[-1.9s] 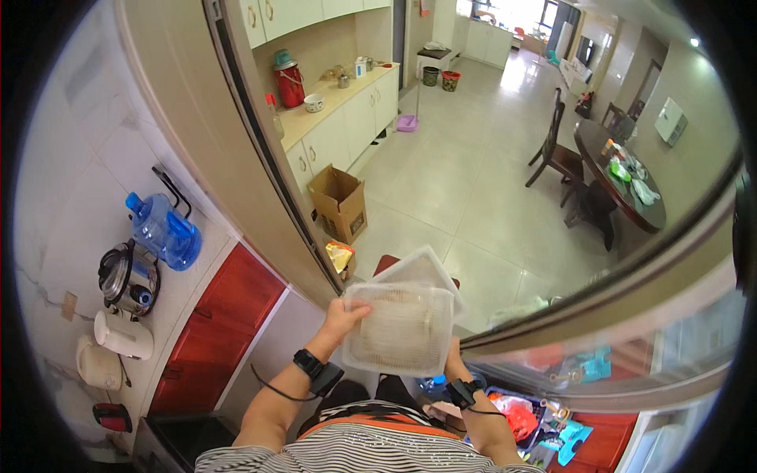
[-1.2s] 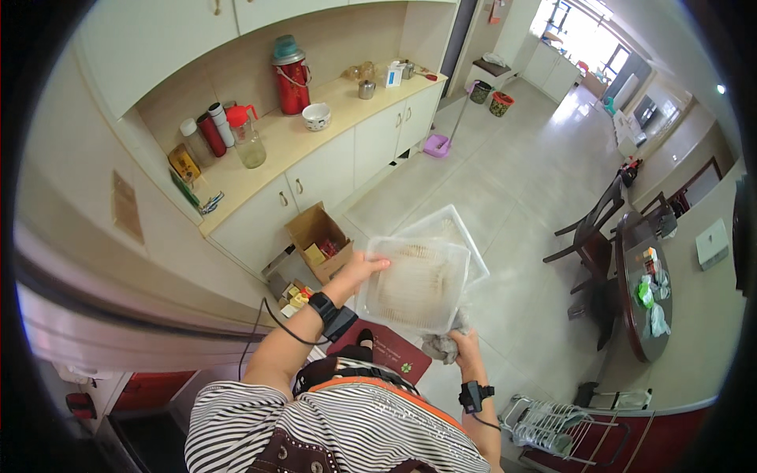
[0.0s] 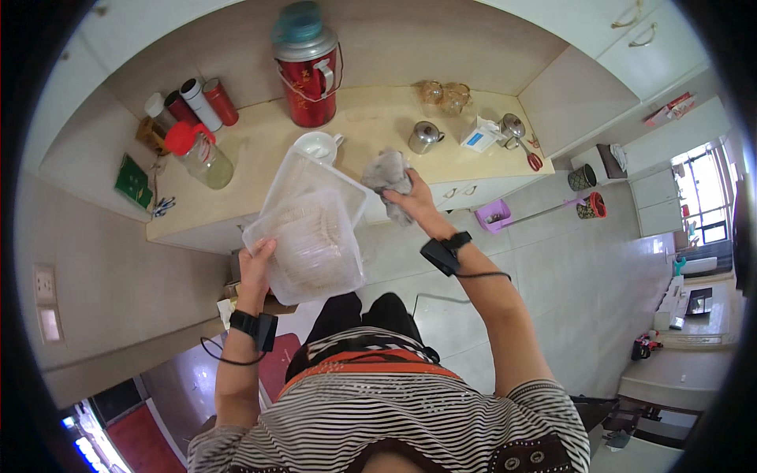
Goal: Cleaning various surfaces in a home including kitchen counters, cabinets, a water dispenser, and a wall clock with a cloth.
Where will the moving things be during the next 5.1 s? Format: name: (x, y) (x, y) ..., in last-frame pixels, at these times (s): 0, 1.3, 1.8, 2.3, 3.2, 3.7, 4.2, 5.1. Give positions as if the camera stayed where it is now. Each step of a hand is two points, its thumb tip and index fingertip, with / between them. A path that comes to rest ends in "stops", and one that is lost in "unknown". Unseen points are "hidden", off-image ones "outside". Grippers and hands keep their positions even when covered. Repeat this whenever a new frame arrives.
translucent ribbed plastic tray: (307, 248) (372, 171) (374, 150) (402, 125) (408, 120) (409, 126) (398, 129) (241, 170)
white rectangular plastic tray: (317, 196) (356, 151) (359, 151) (360, 151) (365, 142) (361, 143) (350, 142) (322, 141)
gray cleaning cloth: (389, 182) (416, 130) (368, 145) stops
left hand: (268, 242)/(268, 237) (331, 187)/(331, 189) (331, 172)/(329, 178) (342, 164)/(331, 158) (346, 164)/(327, 150) (342, 164)/(334, 147) (310, 137)/(319, 135) (233, 208)/(230, 204)
right hand: (370, 192)/(387, 169) (393, 142)/(392, 133) (381, 138)/(387, 143) (416, 121)/(412, 121) (431, 123)/(430, 126) (430, 127)/(430, 132) (423, 129)/(422, 134) (298, 100)/(297, 109)

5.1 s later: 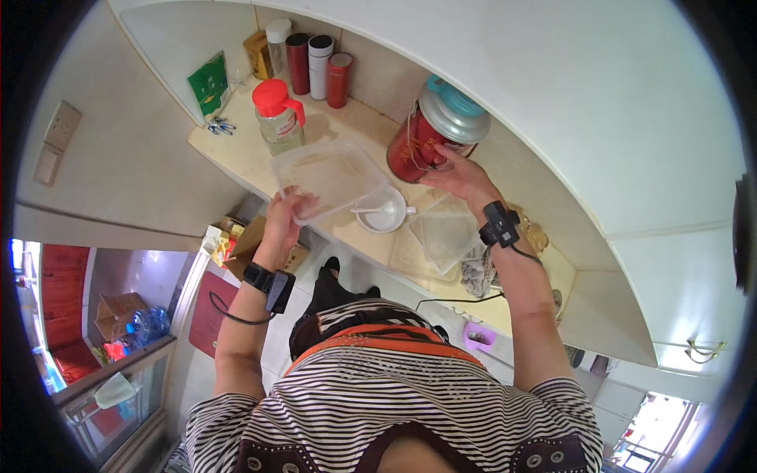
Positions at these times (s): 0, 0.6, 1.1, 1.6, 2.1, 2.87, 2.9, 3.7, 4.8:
translucent ribbed plastic tray: (329, 180) (338, 145) (328, 136) (375, 156) (369, 156) (367, 154) (349, 148) stops
white rectangular plastic tray: (447, 232) (447, 232) (447, 232) (447, 232) (447, 232) (447, 232) (447, 232) (447, 232) (405, 228)
large red thermos: (435, 134) (442, 139) (395, 110) (413, 126) (397, 123) (390, 115) (371, 107) (350, 125) (350, 125)
left hand: (294, 196)/(294, 187) (311, 161)/(312, 152) (301, 138)/(281, 126) (345, 161)/(351, 150) (340, 145)/(343, 137) (341, 160)/(336, 142) (338, 164)/(331, 145) (332, 226)/(337, 229) (349, 213)/(359, 231)
right hand: (428, 151)/(418, 152) (450, 169)/(445, 169) (424, 140)/(412, 140) (439, 155)/(432, 152) (423, 137)/(420, 135) (373, 114)/(367, 124) (368, 110)/(361, 121) (424, 249)/(421, 267) (401, 251)/(398, 248)

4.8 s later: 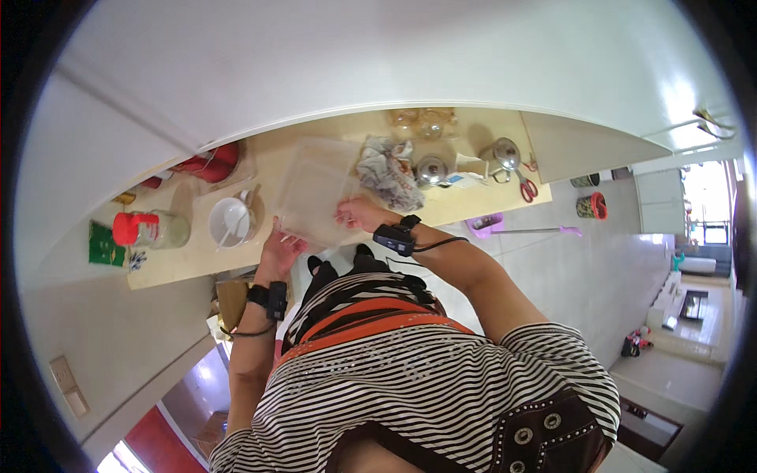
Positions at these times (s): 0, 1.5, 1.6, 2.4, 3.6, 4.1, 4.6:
white rectangular plastic tray: (316, 189) (295, 172) (289, 178) (297, 207) (301, 242) (299, 243) (294, 230)
gray cleaning cloth: (389, 173) (389, 173) (389, 173) (389, 173) (348, 145) (285, 147) (295, 136)
left hand: (267, 218)/(290, 222) (268, 211)/(275, 210) (270, 215)/(276, 215) (265, 243)/(272, 245) (272, 273)/(281, 275) (276, 272)/(288, 273) (275, 262)/(285, 262)
right hand: (334, 208)/(331, 208) (470, 206)/(464, 214) (474, 205)/(464, 216) (490, 215)/(473, 222) (340, 145)/(332, 126) (292, 187)/(268, 169) (313, 165)/(287, 153)

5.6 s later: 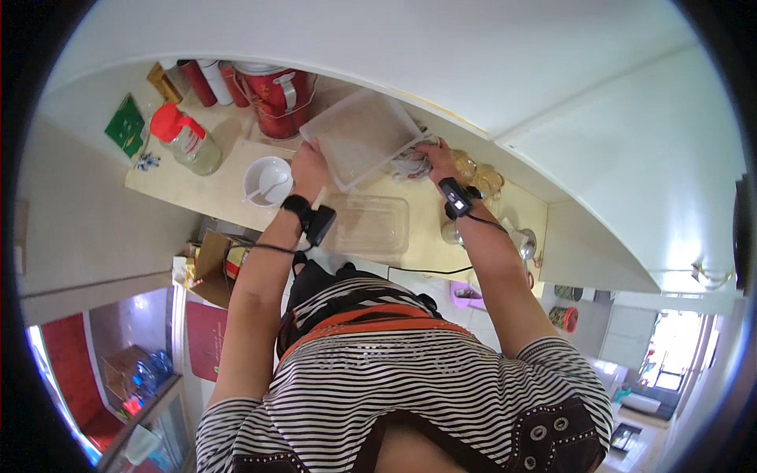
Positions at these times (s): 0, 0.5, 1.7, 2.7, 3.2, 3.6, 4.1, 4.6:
white rectangular plastic tray: (361, 137) (339, 160) (332, 144) (337, 154) stops
small clear square tray: (485, 271) (485, 271) (485, 271) (485, 271) (472, 278) (468, 269) (469, 273) (481, 279)
gray cleaning cloth: (413, 160) (431, 230) (459, 299) (404, 288) (384, 268) (421, 244) (440, 249) (450, 250)
left hand: (303, 140)/(301, 149) (294, 140)/(290, 139) (316, 160)/(319, 158) (333, 227)/(353, 235) (333, 216)/(344, 223) (364, 214)/(358, 203) (376, 232)/(372, 214) (301, 255)/(297, 234)
right hand: (402, 154)/(412, 135) (430, 231)/(437, 204) (444, 296)/(450, 272) (391, 275)/(382, 257) (473, 267)/(471, 266) (472, 249)/(469, 249) (467, 276)/(462, 279) (473, 238)/(470, 242)

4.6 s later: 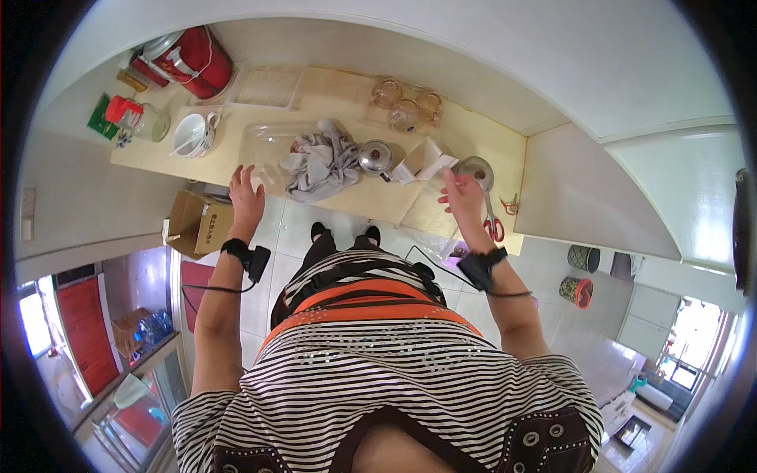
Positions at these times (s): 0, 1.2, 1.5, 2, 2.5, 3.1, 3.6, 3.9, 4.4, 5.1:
small clear square tray: (431, 215) (431, 215) (431, 215) (431, 215) (431, 215) (431, 215) (431, 215) (431, 215) (421, 216) (448, 165)
small white and blue carton: (422, 163) (525, 146) stops
larger steel lidded pot: (474, 175) (474, 175) (474, 175) (474, 175) (474, 175) (473, 170) (496, 133) (489, 146) (444, 222) (466, 149)
left hand: (254, 187)/(248, 165) (269, 203)/(270, 180) (278, 196)/(280, 172) (327, 179)/(322, 146) (344, 183)/(365, 135) (351, 173)/(367, 130) (364, 170)/(373, 126) (358, 178)/(367, 134) (353, 179)/(363, 137) (353, 181)/(362, 139)
right hand: (430, 171)/(434, 179) (533, 129)/(531, 124) (540, 135)/(540, 125) (494, 207)/(488, 202) (453, 201)/(451, 199) (454, 184)/(448, 194) (474, 140)/(472, 150) (472, 160)/(469, 171) (442, 244)/(437, 254) (460, 163)/(456, 169)

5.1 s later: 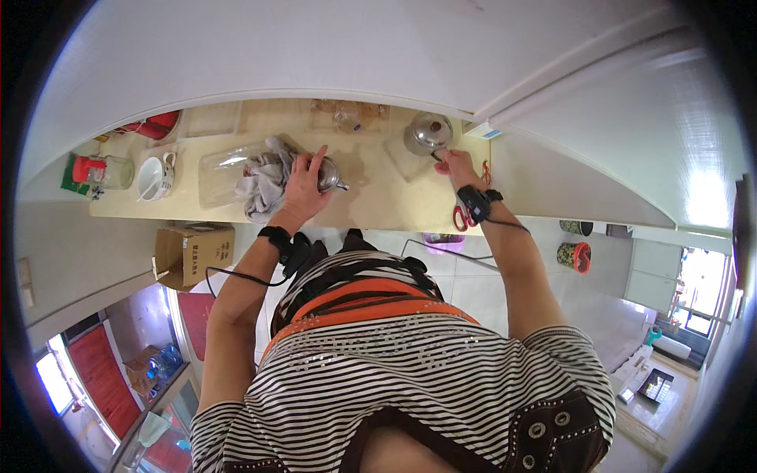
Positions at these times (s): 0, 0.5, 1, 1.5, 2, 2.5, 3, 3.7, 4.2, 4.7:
long clear plastic tray: (231, 175) (231, 175) (231, 175) (231, 175) (244, 173) (202, 166) (197, 133) (178, 189) (179, 195) (257, 127)
small clear square tray: (413, 154) (428, 133) (423, 120) stops
gray cleaning cloth: (266, 181) (266, 181) (266, 181) (266, 181) (266, 181) (266, 181) (262, 182) (260, 141) (254, 135) (275, 212)
larger steel lidded pot: (428, 134) (442, 127) (444, 116) (426, 111) stops
left hand: (317, 190)/(315, 147) (323, 196)/(326, 154) (322, 196)/(322, 154) (230, 199)/(209, 191) (217, 191)/(214, 192) (185, 195)/(184, 193) (183, 167)/(182, 166) (178, 228)/(179, 228) (180, 234)/(181, 233) (229, 141)/(230, 141)
right hand: (427, 148)/(425, 155) (434, 126)/(433, 135) (415, 121)/(415, 126) (344, 164)/(346, 146) (300, 135)/(296, 120) (323, 137)/(327, 136) (276, 153)/(282, 138) (274, 153)/(290, 118) (270, 157)/(269, 137) (301, 235)/(289, 224)

